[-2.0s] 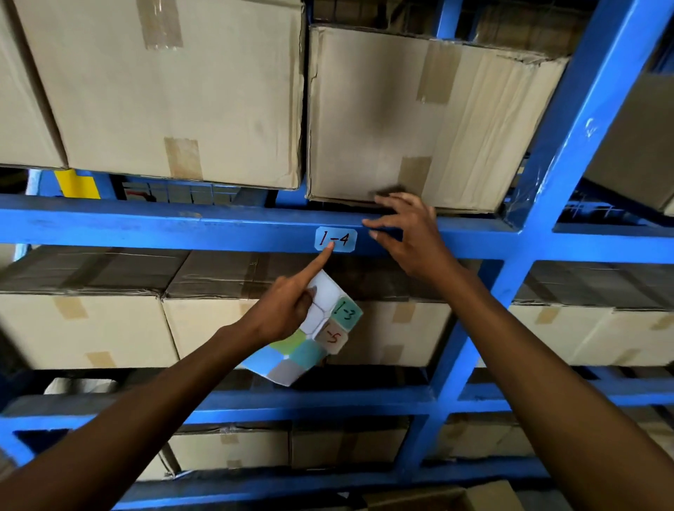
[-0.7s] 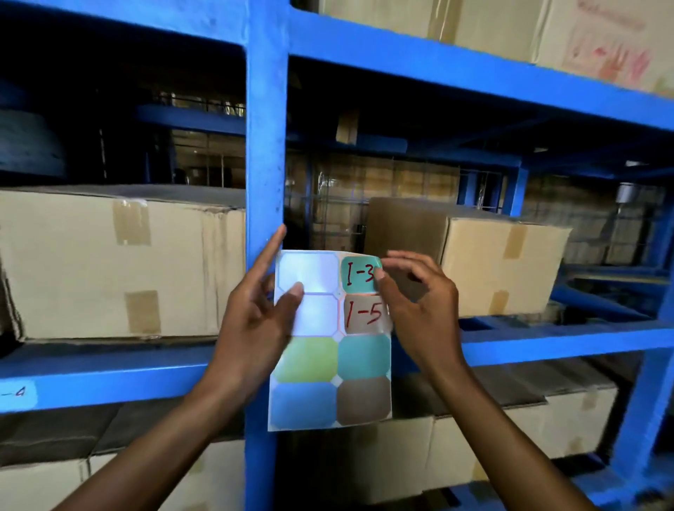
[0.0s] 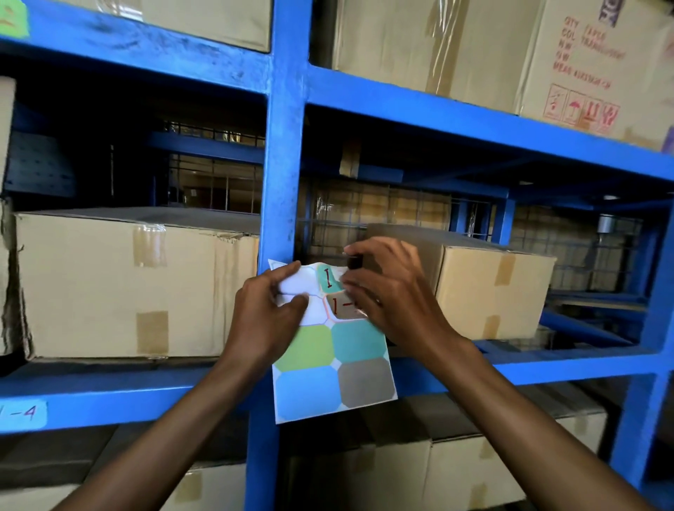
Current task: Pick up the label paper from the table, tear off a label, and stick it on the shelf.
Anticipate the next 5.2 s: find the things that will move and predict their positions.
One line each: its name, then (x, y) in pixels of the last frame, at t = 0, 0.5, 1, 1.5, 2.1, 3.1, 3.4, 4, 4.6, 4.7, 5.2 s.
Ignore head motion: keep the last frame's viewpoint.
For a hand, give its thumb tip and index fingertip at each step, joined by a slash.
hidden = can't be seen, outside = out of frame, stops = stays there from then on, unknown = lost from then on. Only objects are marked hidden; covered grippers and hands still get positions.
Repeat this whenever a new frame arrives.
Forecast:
multicolored label sheet: (332, 339) (341, 324) (319, 312) (355, 240) (420, 199) (407, 206) (405, 207) (405, 205) (418, 231) (430, 233) (442, 260)
teal label marked I-3: (332, 279) (344, 260) (324, 242) (439, 130) (472, 114) (475, 119) stops
tan label marked I-5: (347, 306) (357, 292) (338, 286) (390, 231) (446, 203) (425, 212) (424, 213) (422, 210) (441, 231) (453, 228) (457, 244)
left hand: (300, 292)/(298, 257) (316, 278)/(312, 248) (321, 283)/(305, 240) (365, 187)/(370, 122) (440, 152)/(479, 86) (425, 160)/(464, 111) (424, 161)/(464, 111) (425, 156)/(466, 95) (431, 189)/(448, 128) (432, 192)/(435, 132) (429, 219)/(418, 168)
right hand: (350, 279)/(349, 278) (362, 248)/(360, 247) (344, 234)/(344, 232) (456, 134)/(457, 122) (483, 115)/(478, 109) (482, 116)/(482, 115) (478, 116)/(480, 115) (488, 145)/(484, 105) (493, 179)/(483, 152) (497, 190)/(484, 174) (472, 245)/(470, 245)

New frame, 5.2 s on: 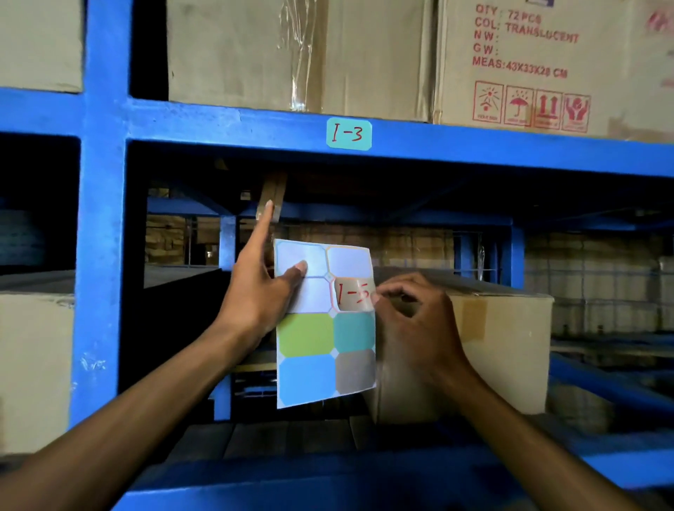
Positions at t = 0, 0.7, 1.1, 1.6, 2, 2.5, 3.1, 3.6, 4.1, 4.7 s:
multicolored label sheet: (326, 319) (323, 499) outside outside outside outside outside outside outside outside
tan label marked I-5: (354, 294) (380, 443) (364, 497) (360, 499) (361, 496) stops
left hand: (304, 263)/(275, 200) (313, 457)/(312, 399) outside/(328, 485) outside/(343, 487) outside/(343, 488) outside/(345, 488) outside/(350, 481) outside/(351, 491) outside/(341, 503) outside/(319, 498)
right hand: (373, 294)/(374, 295) (403, 458)/(401, 446) outside/(382, 499) outside/(378, 498) (381, 508)/(382, 494) (380, 502)/(392, 486) (379, 485)/(390, 491) (387, 490)/(395, 496) (391, 508)/outside outside

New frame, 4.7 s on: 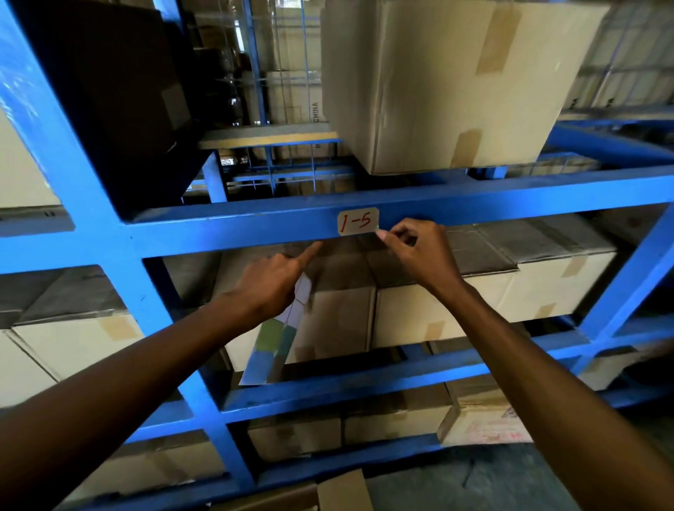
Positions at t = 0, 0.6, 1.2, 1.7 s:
multicolored label sheet: (279, 329) (317, 323) outside hidden
left hand: (293, 274)/(319, 225) (285, 286)/(283, 226) outside unknown
right hand: (380, 231)/(385, 237) (338, 318)/(357, 279) outside unknown

